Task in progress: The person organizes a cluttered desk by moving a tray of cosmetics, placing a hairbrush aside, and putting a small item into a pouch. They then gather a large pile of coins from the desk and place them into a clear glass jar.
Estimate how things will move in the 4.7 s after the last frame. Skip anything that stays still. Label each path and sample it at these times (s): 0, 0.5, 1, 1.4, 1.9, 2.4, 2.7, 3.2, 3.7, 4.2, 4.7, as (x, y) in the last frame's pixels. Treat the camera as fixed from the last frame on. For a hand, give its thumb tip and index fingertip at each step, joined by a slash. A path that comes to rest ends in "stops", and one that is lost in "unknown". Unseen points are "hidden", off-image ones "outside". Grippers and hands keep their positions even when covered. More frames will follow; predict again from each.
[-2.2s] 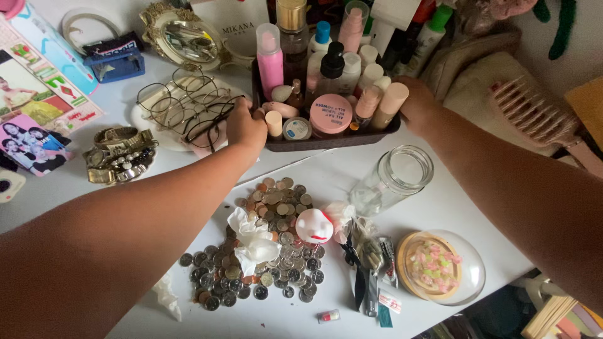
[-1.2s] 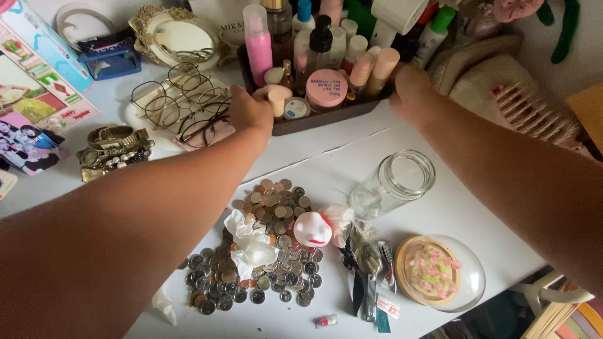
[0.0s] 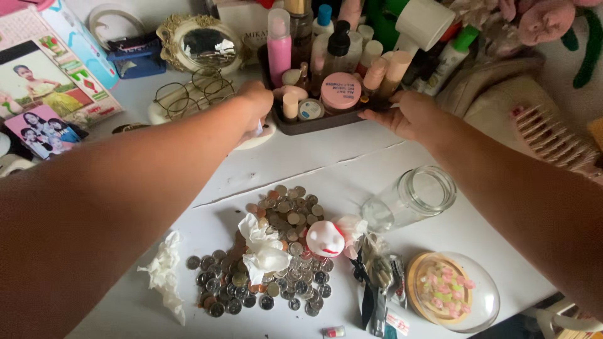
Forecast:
brown tray of cosmetics: (334, 92) (335, 89) (332, 85) (339, 84) (339, 84) (336, 83) (339, 83) (336, 80) (336, 80) stops
small white paper slip: (259, 128) (270, 137) (269, 139) (253, 181) (288, 168) (294, 153) (298, 143) (314, 147) (318, 148) (318, 176) (316, 236)
left hand: (265, 97)/(271, 103) (275, 113)/(275, 113) (270, 110)/(274, 115) (265, 142)/(270, 144) (304, 134)/(305, 135) (298, 119)/(299, 120) (297, 117)/(303, 112) (315, 116)/(319, 115) (304, 112)/(320, 114) (344, 139)/(346, 138) (346, 172)/(354, 182)
right hand: (392, 95)/(378, 100) (392, 93)/(376, 98) (384, 94)/(375, 99) (385, 107)/(375, 111) (409, 97)/(405, 97) (434, 45)/(473, 10) (432, 36)/(440, 5) (431, 41)/(442, 4) (434, 35)/(447, 6) (456, 43)/(475, 2) (480, 212)/(471, 178)

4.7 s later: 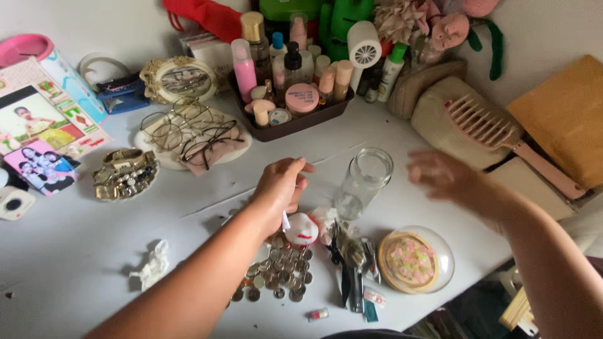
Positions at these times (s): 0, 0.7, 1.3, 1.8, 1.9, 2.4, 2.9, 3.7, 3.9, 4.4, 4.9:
glass flower dome with wooden base: (415, 260) (431, 236) (468, 185) stops
small white paper slip: (285, 221) (347, 272) (359, 267) (397, 278) (397, 282) (398, 239) (400, 239) stops
crumpled white tissue: (248, 245) (248, 245) (248, 245) (248, 245) (248, 245) (255, 263) (298, 159) (397, 129) (364, 151) hidden hidden
clear glass jar: (364, 182) (364, 182) (364, 182) (364, 182) (364, 182) (364, 182) (365, 180) (367, 178) (343, 153) (294, 152) (241, 171)
left hand: (303, 164)/(312, 173) (399, 255)/(398, 265) (404, 219)/(413, 250) (368, 213)/(381, 226) (365, 218)/(376, 228) (283, 241)/(276, 225) (285, 165)/(282, 160) (380, 200)/(366, 153) (368, 170)/(348, 140) (316, 163)/(296, 138) (269, 178)/(246, 156)
right hand: (409, 176)/(406, 155) (416, 259)/(463, 218) (459, 187)/(511, 164) (385, 269)/(385, 246) (384, 270)/(385, 254) (403, 234)/(401, 223) (344, 206)/(346, 176) (398, 139)/(403, 127) (374, 150)/(367, 139) (358, 138)/(352, 121) (351, 133)/(353, 114)

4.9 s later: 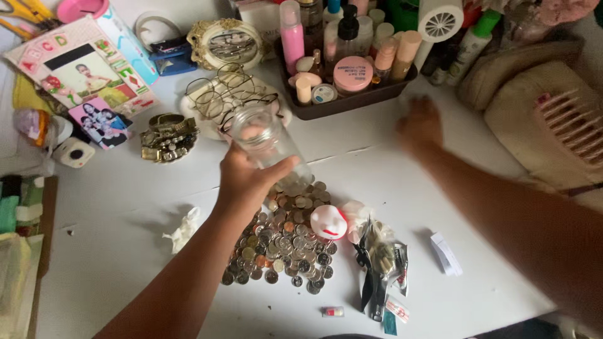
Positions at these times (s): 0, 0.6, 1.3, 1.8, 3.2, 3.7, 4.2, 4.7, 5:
crumpled white tissue: hidden (322, 131) (188, 207) (146, 297) stops
clear glass jar: (269, 149) (171, 200) outside outside (308, 292) (279, 306) (272, 320) (274, 327) (285, 325)
Hello Kitty figurine: (329, 222) (329, 222) (329, 222) (329, 222) (486, 232) (483, 228) stops
bunch of hair clips and small packets: (383, 270) (383, 270) (383, 270) (383, 270) (383, 270) (374, 255) (424, 251) (395, 267) (385, 260)
left hand: (295, 162)/(275, 135) (198, 216)/(166, 185) outside/(5, 327) outside (326, 325)/(315, 248) (301, 333)/(292, 267) outside/(289, 277) outside/(294, 282) outside/(308, 273)
right hand: (402, 118)/(407, 95) (315, 147)/(328, 121) (189, 215)/(183, 192) (148, 307)/(129, 270) (460, 246)/(489, 225) (372, 275)/(370, 248) (424, 279)/(430, 262) (375, 305)/(396, 264) (370, 306)/(385, 267)

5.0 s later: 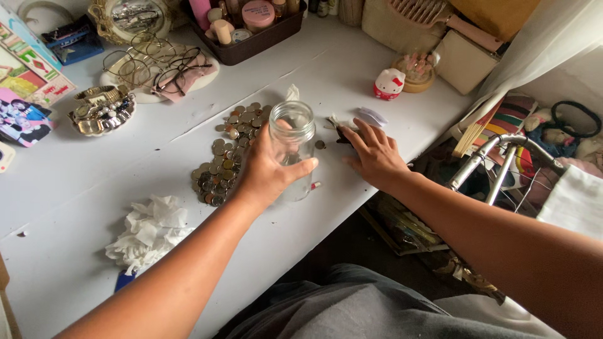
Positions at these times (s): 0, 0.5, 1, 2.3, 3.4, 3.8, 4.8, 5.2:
clear glass jar: (293, 149) (306, 69) (330, 63) (336, 66) stops
bunch of hair clips and small packets: (343, 133) (354, 120) (365, 117) (412, 89) (303, 127) (290, 122) outside (298, 7)
tiny red and clear vial: (315, 186) (315, 186) (315, 186) (315, 186) (315, 186) (330, 179) outside (295, 18)
beige zip pouch: (350, 12) (350, 12) (350, 12) (350, 12) (350, 12) (350, 12) (350, 12) outside
left hand: (315, 163)/(294, 119) (333, 76)/(303, 44) (351, 75)/(321, 39) (322, 155)/(322, 141) (289, 105)/(302, 113) (287, 101)/(296, 112) outside (285, 1)/(292, 7)
right hand: (345, 161)/(344, 126) (358, 137)/(350, 119) (362, 137)/(358, 119) (399, 102)/(394, 108) (333, 104)/(329, 107) (329, 179)/(328, 172) outside outside

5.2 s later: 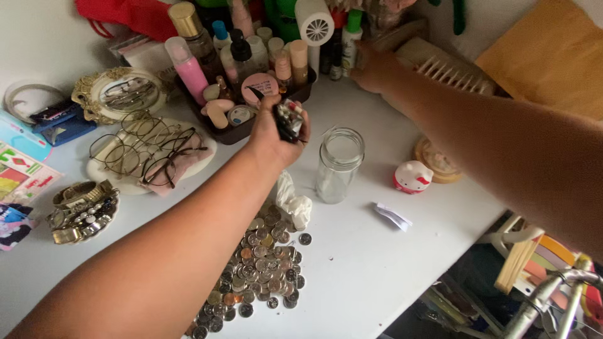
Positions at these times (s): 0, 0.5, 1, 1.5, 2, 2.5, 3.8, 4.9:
bunch of hair clips and small packets: (288, 121) (284, 135) (277, 138) (266, 155) (284, 262) (292, 297) (264, 312) (290, 306)
tiny red and clear vial: (293, 107) (289, 121) (282, 123) (274, 137) (300, 244) (306, 279) (278, 290) hidden
beige zip pouch: (394, 41) (381, 48) (395, 23) (435, 117) (379, 285) (348, 301) (325, 276) (331, 328)
left hand: (279, 95)/(288, 102) (275, 107)/(283, 116) (267, 110)/(277, 118) (258, 124)/(267, 134) (292, 226)/(302, 244) (300, 265)/(306, 280) (281, 277)/(272, 295) (316, 273)/(309, 286)
right hand: (350, 73)/(359, 41) (371, 58)/(378, 40) (410, 12)/(420, 3) (461, 145)/(480, 132) outside outside/(367, 323) (357, 247)/(357, 247) (330, 269)/(323, 264)

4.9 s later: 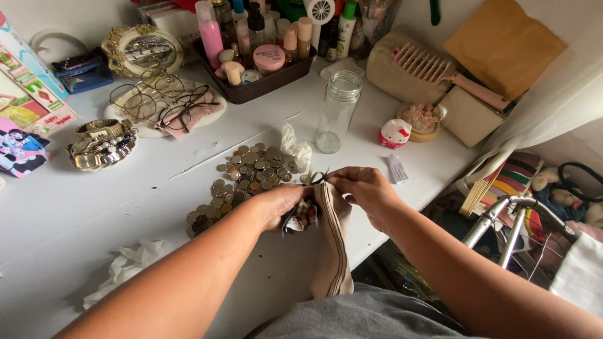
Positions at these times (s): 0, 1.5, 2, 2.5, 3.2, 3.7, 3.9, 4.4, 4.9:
bunch of hair clips and small packets: (300, 217) (275, 194) (277, 221) (320, 211) (315, 202) (319, 201) (328, 188) hidden hidden
beige zip pouch: (332, 240) (319, 233) (321, 229) (314, 246) (309, 244) (304, 247) (308, 248) (310, 248) (310, 230)
left hand: (322, 189)/(315, 201) (295, 171)/(302, 176) (302, 202)/(296, 210) (321, 199)/(326, 205) (311, 186)/(310, 186) (320, 192)/(326, 193) (322, 200)/(326, 199) (322, 221)/(325, 210) (309, 275)/(286, 239)
right hand: (335, 178)/(328, 178) (324, 233)/(322, 215) (336, 231)/(330, 199) (324, 241)/(324, 194) (341, 242)/(332, 192) (332, 242)/(325, 204) (328, 239)/(326, 203) (328, 239)/(326, 194) (315, 266)/(320, 234)

